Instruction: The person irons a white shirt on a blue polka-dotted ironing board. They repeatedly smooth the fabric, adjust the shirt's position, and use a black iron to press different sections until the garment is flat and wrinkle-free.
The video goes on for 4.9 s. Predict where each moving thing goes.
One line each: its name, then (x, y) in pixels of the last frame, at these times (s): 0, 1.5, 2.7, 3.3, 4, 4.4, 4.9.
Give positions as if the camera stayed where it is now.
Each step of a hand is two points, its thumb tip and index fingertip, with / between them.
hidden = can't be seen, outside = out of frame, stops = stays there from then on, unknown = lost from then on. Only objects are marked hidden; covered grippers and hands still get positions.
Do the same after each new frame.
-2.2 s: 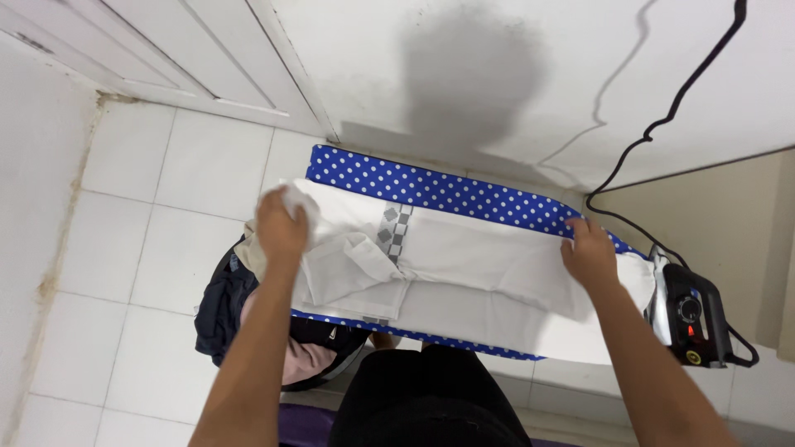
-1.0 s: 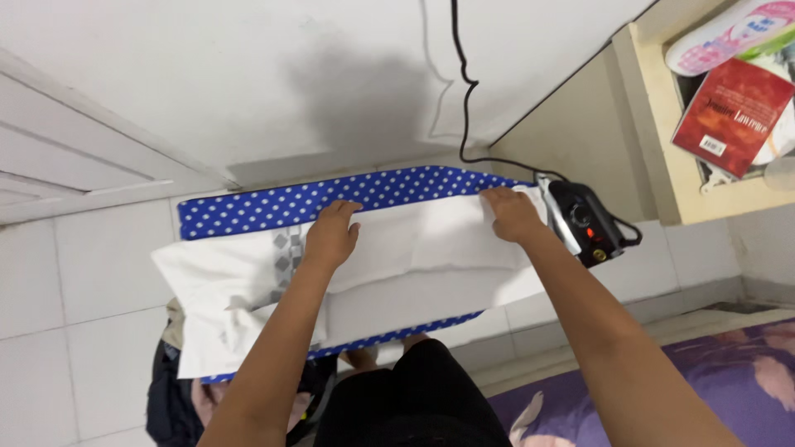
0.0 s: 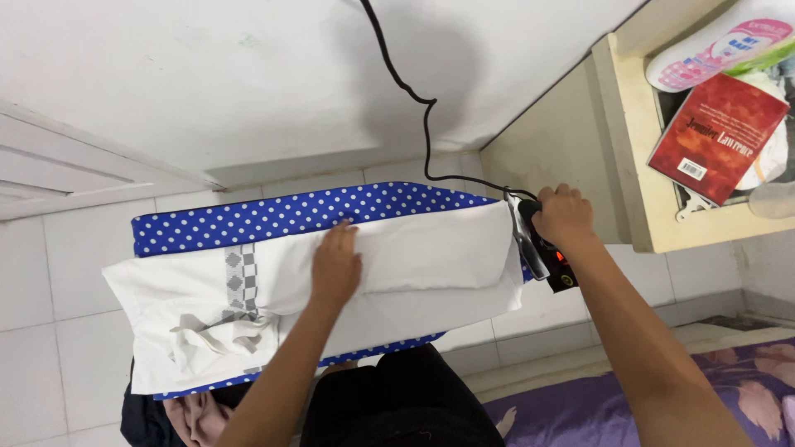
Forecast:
white shirt: (311, 292) (338, 285) (292, 313) (271, 316) (266, 301) (264, 301) (231, 332)
black iron: (547, 242) (476, 260) (208, 289) (181, 295) (150, 292) (132, 283) (270, 273)
left hand: (357, 257)/(353, 230) (343, 277)/(316, 241) (199, 322)/(188, 316) (214, 322)/(183, 317) (172, 319)/(169, 318) (169, 313)/(175, 315) (218, 336)/(207, 324)
right hand: (542, 214)/(543, 202) (462, 237)/(484, 238) (199, 277)/(228, 256) (167, 275)/(194, 250) (132, 273)/(164, 251) (112, 268)/(140, 245) (254, 252)/(289, 236)

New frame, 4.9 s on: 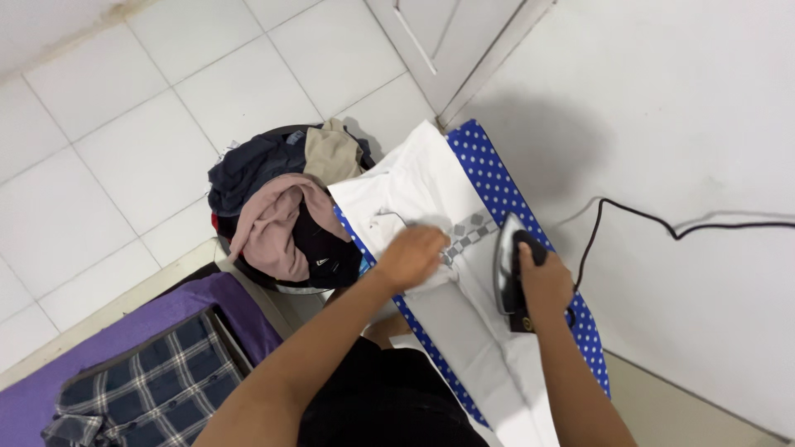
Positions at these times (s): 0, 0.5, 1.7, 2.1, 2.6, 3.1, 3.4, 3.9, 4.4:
white shirt: (460, 273) (464, 293) (497, 294) (504, 301) (513, 318) (498, 327) (489, 321) (497, 326) (499, 323)
black iron: (519, 271) (500, 287) (602, 412) (624, 434) (568, 322) stops
left hand: (439, 259)/(446, 244) (424, 270)/(428, 266) (502, 337)/(536, 317) (514, 337)/(540, 316) (470, 239)/(483, 224) (452, 176)/(463, 200) (436, 160)/(436, 207) (436, 207)/(424, 208) (455, 204)/(444, 203)
right hand: (524, 243)/(544, 259) (498, 259)/(514, 275) (615, 387)/(613, 410) (633, 405)/(633, 417) (543, 300)/(562, 301) (423, 316)/(432, 285) (488, 258)/(476, 267) (495, 261)/(499, 275) (487, 282)/(485, 288)

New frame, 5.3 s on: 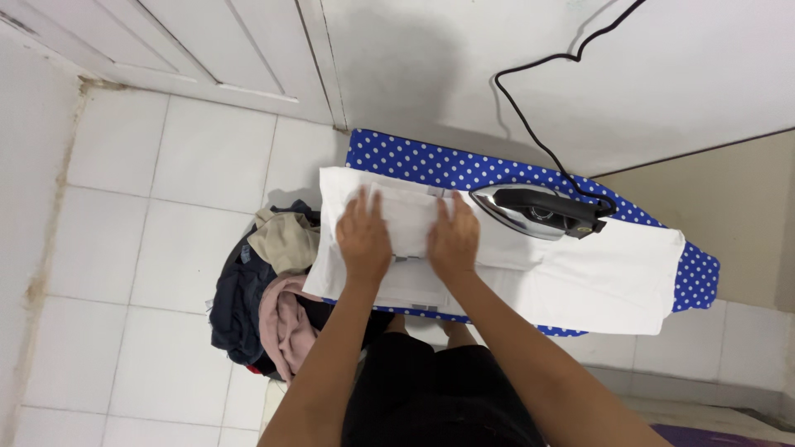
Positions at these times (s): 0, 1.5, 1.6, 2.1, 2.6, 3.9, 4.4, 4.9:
white shirt: (494, 258) (483, 248) (483, 252) (476, 256) (467, 256) (467, 256) (467, 256) (498, 241)
black iron: (538, 212) (389, 222) (393, 233) (404, 227) (384, 227) (475, 242) (579, 241) (594, 233)
left hand: (381, 224)/(375, 197) (343, 260)/(338, 269) (327, 262)/(325, 268) (318, 262)/(318, 266) (341, 254)/(340, 256) (415, 243)/(411, 238) (525, 243)/(522, 227) (545, 241)/(538, 225)
right hand: (435, 226)/(441, 201) (372, 210)/(401, 203) (376, 236)/(401, 222) (381, 226)/(407, 211) (364, 210)/(394, 209) (458, 220)/(483, 228) (567, 222)/(590, 228) (578, 217)/(598, 216)

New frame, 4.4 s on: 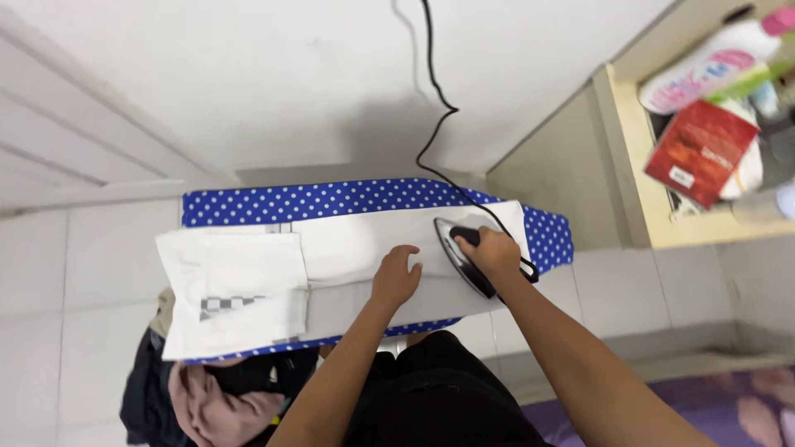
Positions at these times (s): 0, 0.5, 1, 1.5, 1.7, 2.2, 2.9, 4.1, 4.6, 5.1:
white shirt: (348, 273) (377, 266) (375, 264) (374, 258) (371, 260) (374, 258) (381, 259) (350, 292) (274, 290) (248, 288)
black iron: (472, 255) (478, 245) (494, 248) (518, 251) (539, 239) (576, 233) (579, 227) stops
left hand: (418, 264)/(416, 250) (439, 260)/(432, 246) (444, 259)/(436, 246) (447, 262)/(439, 249) (447, 270)/(438, 253) (449, 275)/(438, 256) (475, 277)/(465, 250) (432, 208)/(442, 202) (270, 241)/(290, 212) (196, 273)/(221, 252)
right hand: (457, 239)/(481, 242) (465, 233)/(487, 229) (481, 236)/(504, 234) (509, 233)/(532, 235) (533, 208)/(556, 218) (575, 205)/(599, 214) (542, 269)/(552, 293) (449, 230)/(448, 212) (303, 230)/(302, 213) (206, 270)/(217, 256)

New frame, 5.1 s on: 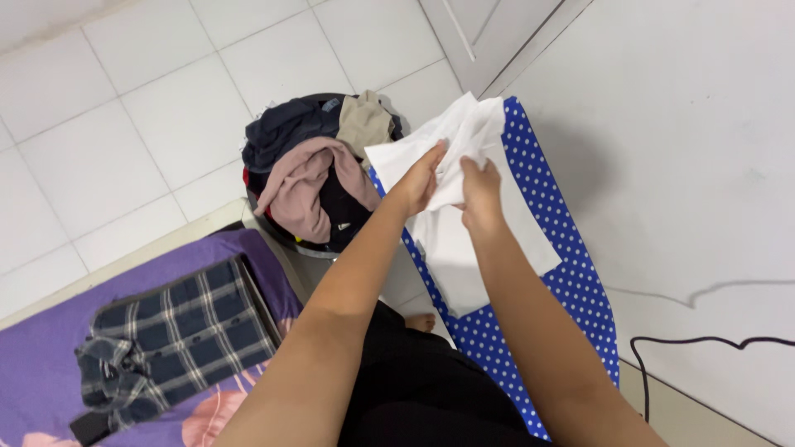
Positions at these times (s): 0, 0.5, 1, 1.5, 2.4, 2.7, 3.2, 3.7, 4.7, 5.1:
white shirt: (466, 205) (450, 206) (450, 205) (470, 215) (522, 293) (514, 287) (531, 294) (526, 294) (528, 307) (536, 315)
black iron: outside outside outside outside (613, 446) (618, 440) outside outside (615, 394) (592, 328)
left hand: (440, 142)/(453, 145) (415, 168)/(431, 150) (387, 141)/(396, 118) (471, 239)/(485, 216) (496, 253)/(504, 217) (472, 226)/(463, 220) (490, 225)/(470, 219) (483, 227)/(460, 226) (511, 240)/(500, 217) (518, 232)/(502, 233)
right hand: (460, 156)/(464, 153) (459, 194)/(475, 185) (527, 230)/(545, 227) (538, 280)/(534, 286) (608, 411)/(652, 424) (640, 440)/outside (517, 403)/(541, 405) (516, 406)/(525, 404) (621, 383)/(630, 396) (578, 317)/(594, 332)

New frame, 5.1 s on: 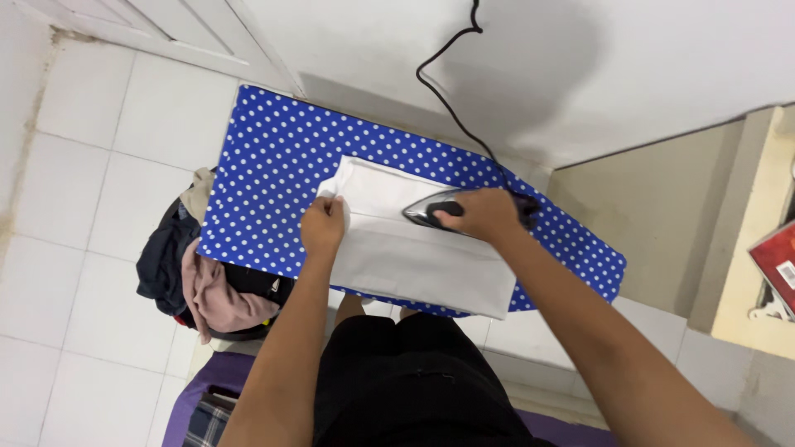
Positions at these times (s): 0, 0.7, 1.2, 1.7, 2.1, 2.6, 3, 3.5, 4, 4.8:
white shirt: (420, 240) (417, 245) (408, 243) (400, 246) (404, 249) (401, 241) (403, 241) (424, 219) (420, 215) (407, 226)
black iron: (460, 211) (456, 217) (451, 214) (379, 202) (379, 205) (444, 211) (507, 236) (394, 229) (380, 252) (478, 274)
left hand: (339, 198)/(334, 207) (348, 170)/(342, 173) (347, 170)/(343, 170) (311, 182)/(306, 182) (334, 225)/(326, 228) (325, 218)/(319, 222) (321, 226)/(312, 223) (336, 253)/(320, 243) (311, 274)/(304, 273) (347, 272)/(340, 261)
right hand: (437, 217)/(465, 212) (437, 219)/(465, 219) (431, 216)/(460, 217) (351, 204)/(383, 199) (350, 204)/(378, 193) (420, 201)/(445, 199) (496, 224)/(518, 226) (363, 239)/(394, 228) (351, 266)/(380, 253) (458, 284)/(490, 279)

